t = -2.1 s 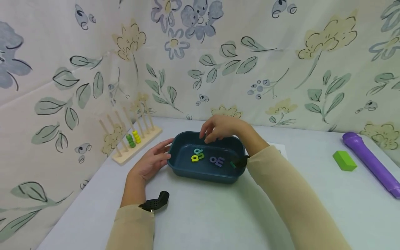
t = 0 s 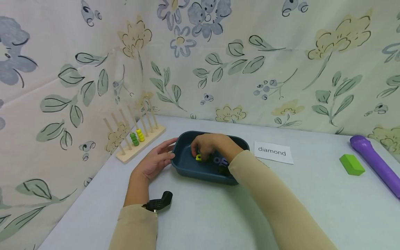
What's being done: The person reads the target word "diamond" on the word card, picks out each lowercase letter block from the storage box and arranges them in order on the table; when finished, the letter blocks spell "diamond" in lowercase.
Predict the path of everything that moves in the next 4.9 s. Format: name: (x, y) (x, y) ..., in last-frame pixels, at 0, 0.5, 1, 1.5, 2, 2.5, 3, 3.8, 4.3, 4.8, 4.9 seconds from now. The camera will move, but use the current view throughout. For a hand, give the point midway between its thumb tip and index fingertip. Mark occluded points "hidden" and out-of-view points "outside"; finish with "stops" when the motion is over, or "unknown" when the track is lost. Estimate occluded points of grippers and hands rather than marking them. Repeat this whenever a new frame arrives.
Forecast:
yellow letter a block: (199, 158) (197, 158) (197, 152) (199, 147) (211, 137) (232, 135) (251, 134) (280, 146) (288, 147) (290, 152) (290, 152)
right hand: (199, 160) (198, 160) (196, 155) (198, 149) (210, 139) (230, 137) (249, 137) (276, 148) (286, 148) (289, 154) (290, 155)

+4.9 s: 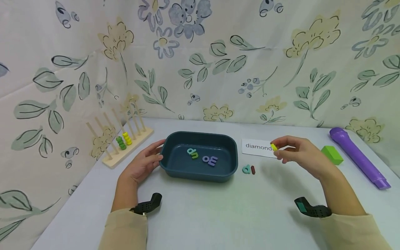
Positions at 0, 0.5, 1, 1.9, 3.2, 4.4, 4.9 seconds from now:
yellow letter a block: (274, 147) (271, 155) (263, 162) (260, 169) stops
right hand: (274, 150) (271, 157) (263, 165) (260, 172) (259, 172) (253, 152) (243, 142)

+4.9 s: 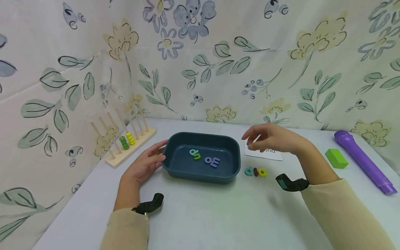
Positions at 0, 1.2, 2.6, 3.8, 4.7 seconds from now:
right hand: (246, 144) (214, 144) (217, 163) stops

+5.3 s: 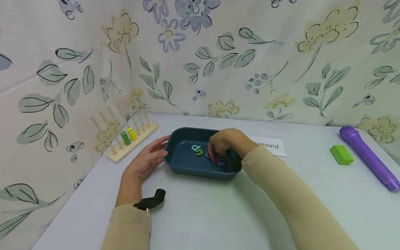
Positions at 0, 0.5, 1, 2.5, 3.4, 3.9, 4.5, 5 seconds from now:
purple letter m block: (221, 161) (221, 162) (218, 163) (214, 163) (211, 153) (212, 145) (225, 133) (239, 127)
right hand: (220, 162) (220, 162) (219, 163) (217, 162) (215, 154) (215, 145) (227, 134) (240, 130)

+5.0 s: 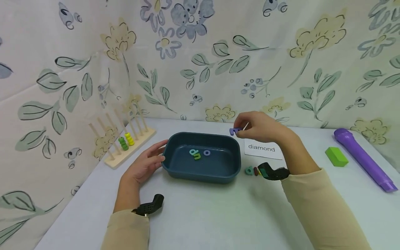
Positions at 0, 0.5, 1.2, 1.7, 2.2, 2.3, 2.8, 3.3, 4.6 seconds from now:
purple letter m block: (235, 131) (252, 132) (268, 146) (274, 160) (275, 167) (275, 169) (274, 171) stops
right hand: (236, 133) (253, 134) (268, 149) (274, 162) (275, 170) (276, 171) (274, 174) (274, 175) (275, 167)

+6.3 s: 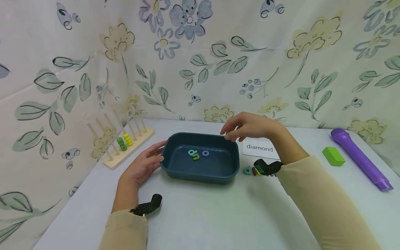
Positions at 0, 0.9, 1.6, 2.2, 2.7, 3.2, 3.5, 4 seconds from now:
right hand: (224, 137) (209, 140) (206, 149) (204, 154) (202, 155) (205, 158) stops

